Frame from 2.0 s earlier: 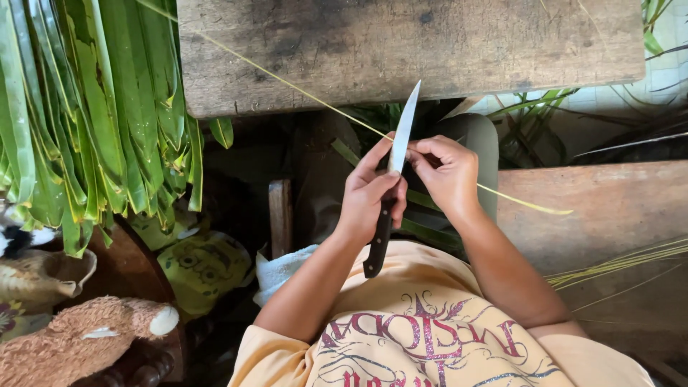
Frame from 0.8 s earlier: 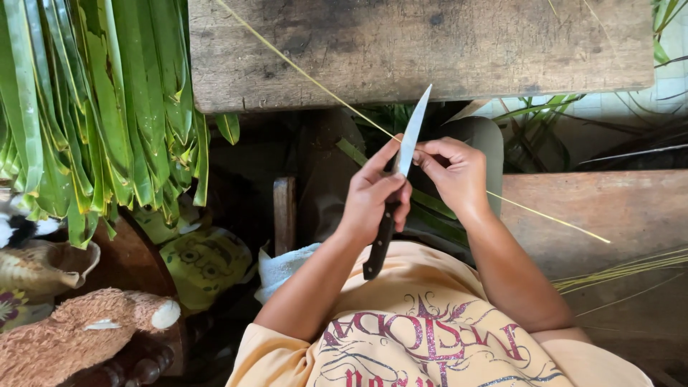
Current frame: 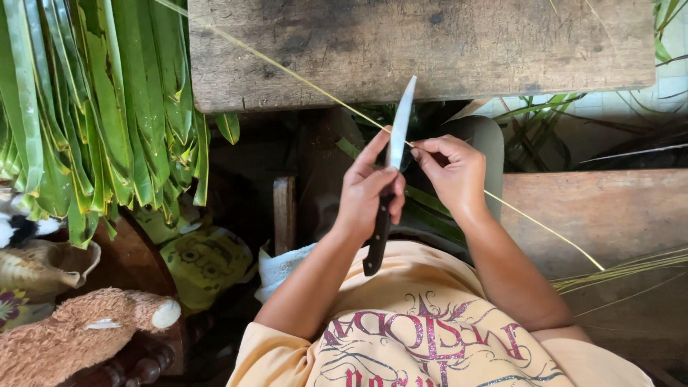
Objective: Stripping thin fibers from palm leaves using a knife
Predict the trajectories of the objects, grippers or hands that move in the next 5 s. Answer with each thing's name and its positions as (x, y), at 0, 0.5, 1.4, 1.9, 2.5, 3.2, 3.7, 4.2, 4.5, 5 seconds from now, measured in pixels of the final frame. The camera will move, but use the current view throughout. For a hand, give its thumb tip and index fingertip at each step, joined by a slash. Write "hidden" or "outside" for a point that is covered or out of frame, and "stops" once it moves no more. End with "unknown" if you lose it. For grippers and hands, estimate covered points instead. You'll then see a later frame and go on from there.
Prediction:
black-handled knife: (391, 175) (399, 178) (405, 188) (375, 164) (409, 177) (397, 170) (388, 169) (406, 182) stops
thin yellow palm leaf midrib: (382, 128) (386, 128) (365, 109) (355, 100) (350, 91) (344, 88) (339, 80) (355, 80) (351, 80) (374, 77)
left hand: (394, 171)/(389, 129) (402, 174)/(398, 135) (410, 174)/(408, 145) (378, 151)/(365, 117) (416, 168)/(411, 134) (400, 160)/(398, 131) (393, 158)/(386, 126) (412, 172)/(410, 140) (408, 171)/(406, 137) (413, 172)/(408, 134)
right hand: (416, 151)/(413, 146) (416, 150)/(414, 145) (425, 158)/(422, 153) (424, 157)/(422, 150) (432, 154)/(426, 150) (424, 155)/(421, 154) (422, 162)/(419, 158) (427, 160)/(421, 154) stops

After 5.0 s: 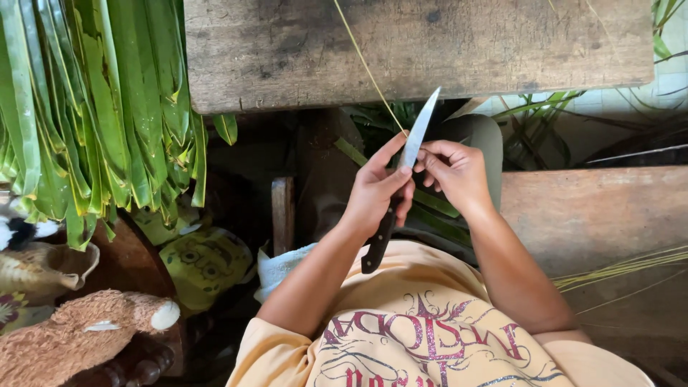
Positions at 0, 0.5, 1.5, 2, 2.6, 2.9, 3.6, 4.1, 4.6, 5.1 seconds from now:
black-handled knife: (402, 178) (398, 179) (404, 181) (370, 159) (401, 184) (401, 184) (400, 185) (372, 163) (408, 188) (395, 163)
thin yellow palm leaf midrib: (370, 75) (348, 85) (349, 84) (335, 80) (337, 82) (339, 81) (346, 82) (328, 80) (365, 71) (351, 62)
left hand: (409, 170)/(404, 133) (404, 167)/(404, 136) (410, 169)/(407, 139) (376, 146)/(366, 114) (407, 174)/(408, 142) (407, 174)/(407, 144) (407, 173)/(404, 141) (377, 152)/(374, 124) (415, 179)/(416, 141) (398, 152)/(400, 123)
right hand: (421, 155)/(416, 150) (421, 160)/(417, 152) (424, 157)/(418, 151) (421, 160)/(416, 155) (418, 159)/(415, 153) (419, 159)/(415, 154) (423, 163)/(417, 159) (419, 167)/(414, 162) (428, 156)/(422, 169) (430, 163)/(423, 164)

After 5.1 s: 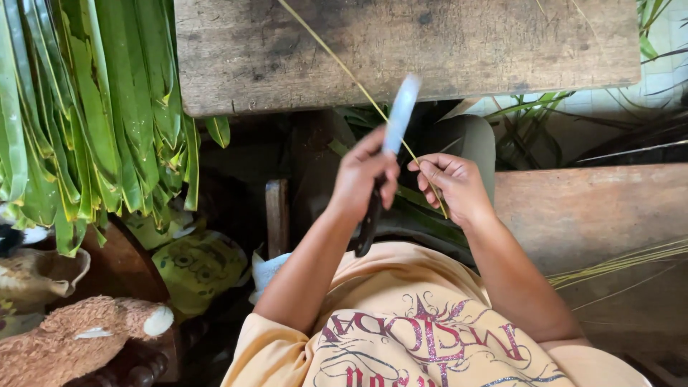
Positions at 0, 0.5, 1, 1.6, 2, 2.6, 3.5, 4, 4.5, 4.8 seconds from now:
black-handled knife: (387, 164) (401, 186) (381, 181) (363, 172) (389, 193) (373, 179) (383, 187) (369, 175) (391, 187) (383, 184)
thin yellow palm leaf midrib: (342, 65) (356, 69) (299, 74) (290, 79) (311, 76) (310, 74) (306, 76) (300, 78) (316, 85) (316, 96)
left hand: (390, 154)/(391, 125) (408, 178)/(415, 151) (387, 171)/(391, 148) (366, 158)/(363, 137) (397, 181)/(389, 147) (378, 167)/(372, 137) (388, 176)/(385, 149) (375, 161)/(371, 138) (396, 171)/(391, 144) (389, 170)/(385, 145)
right hand: (422, 164)/(415, 165) (419, 165)/(418, 173) (409, 170)/(404, 174) (397, 179)/(392, 177) (409, 166)/(397, 174) (403, 171)/(392, 173) (404, 171)/(395, 171) (403, 168)/(395, 166) (405, 163)/(395, 156) (405, 162)/(396, 158)

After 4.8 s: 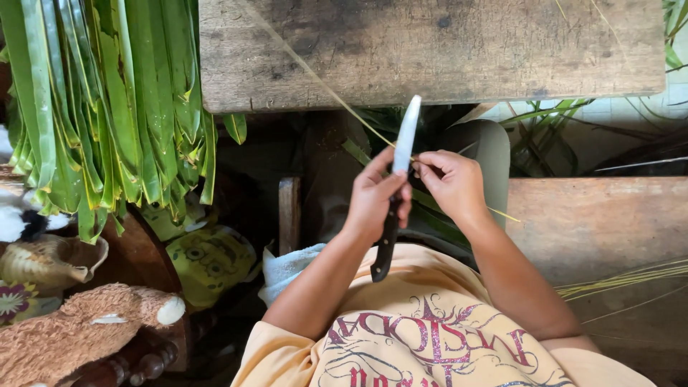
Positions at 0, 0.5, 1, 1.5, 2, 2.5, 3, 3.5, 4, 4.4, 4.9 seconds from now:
thin yellow palm leaf midrib: (335, 98) (342, 106) (351, 107) (363, 118) (382, 130) (404, 144) (415, 156) (424, 161) (429, 163) (431, 162) (473, 195)
left hand: (405, 173)/(402, 148) (399, 169)/(396, 144) (411, 176)/(408, 148) (399, 167)/(392, 140) (404, 170)/(399, 142) (416, 177)/(410, 149) (402, 168)/(395, 142) (395, 169)/(390, 142) (392, 169)/(386, 142) (392, 165)/(386, 138) (404, 173)/(400, 145)
right hand: (421, 166)/(413, 162) (423, 169)/(420, 166) (422, 164)/(416, 160) (429, 166)/(423, 163) (431, 166)/(425, 162) (427, 163)/(421, 156) (429, 161)/(425, 157) (431, 163)/(426, 160) (434, 168)/(432, 163) (434, 166)/(433, 159) (425, 163)/(421, 157)

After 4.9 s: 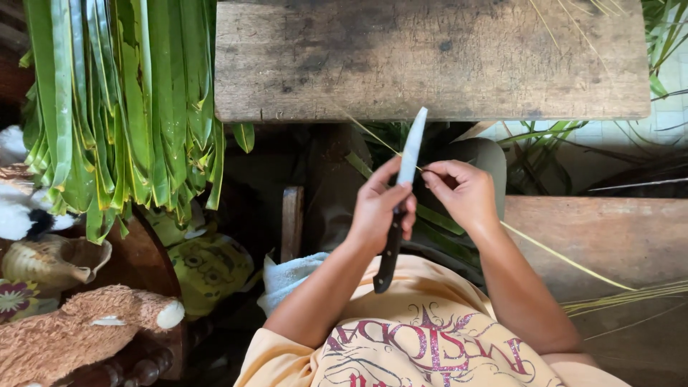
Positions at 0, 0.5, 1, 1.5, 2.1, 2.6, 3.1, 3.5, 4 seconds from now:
thin yellow palm leaf midrib: (473, 207) (495, 222) (506, 228) (510, 230) (520, 206) (524, 204) (522, 205) (525, 200) (531, 196)
left hand: (407, 184)/(403, 158) (410, 187)/(404, 159) (408, 184)/(401, 156) (408, 184)/(397, 146) (413, 186)/(409, 153) (401, 182)/(395, 150) (395, 177)/(389, 146) (417, 191)/(408, 154) (404, 184)/(405, 154)
right hand: (427, 175)/(424, 170) (420, 172)/(415, 166) (419, 170)/(415, 164) (426, 161)/(422, 160) (426, 160)/(423, 162) (431, 160)/(427, 161) (427, 162)/(422, 163) (429, 157)/(428, 163) (425, 168)/(423, 169)

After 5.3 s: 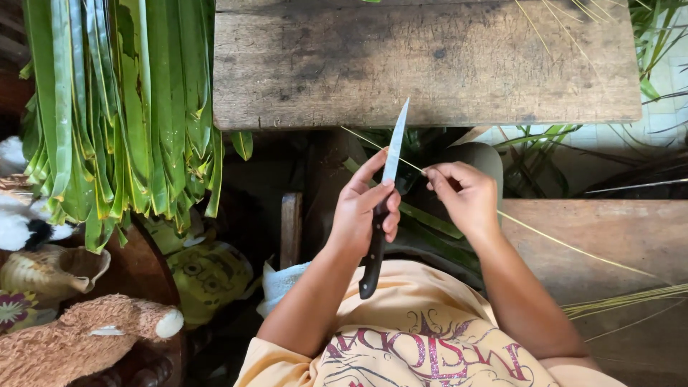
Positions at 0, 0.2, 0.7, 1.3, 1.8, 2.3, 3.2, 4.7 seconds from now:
black-handled knife: (385, 196) (381, 193) (403, 214) (398, 212) (379, 198) (380, 195) (367, 189) (408, 213)
thin yellow palm leaf midrib: (503, 215) (508, 228) (499, 201) (499, 205) (502, 208) (490, 216) (491, 226) (439, 178)
left hand: (391, 183)/(388, 151) (387, 180)/(384, 147) (412, 197)/(413, 164) (406, 197)/(405, 164) (385, 181)/(381, 152) (386, 181)/(379, 148) (371, 175)/(363, 143) (417, 199)/(413, 164)
right hand: (433, 171)/(430, 178) (426, 185)/(420, 183) (425, 171)/(424, 171) stops

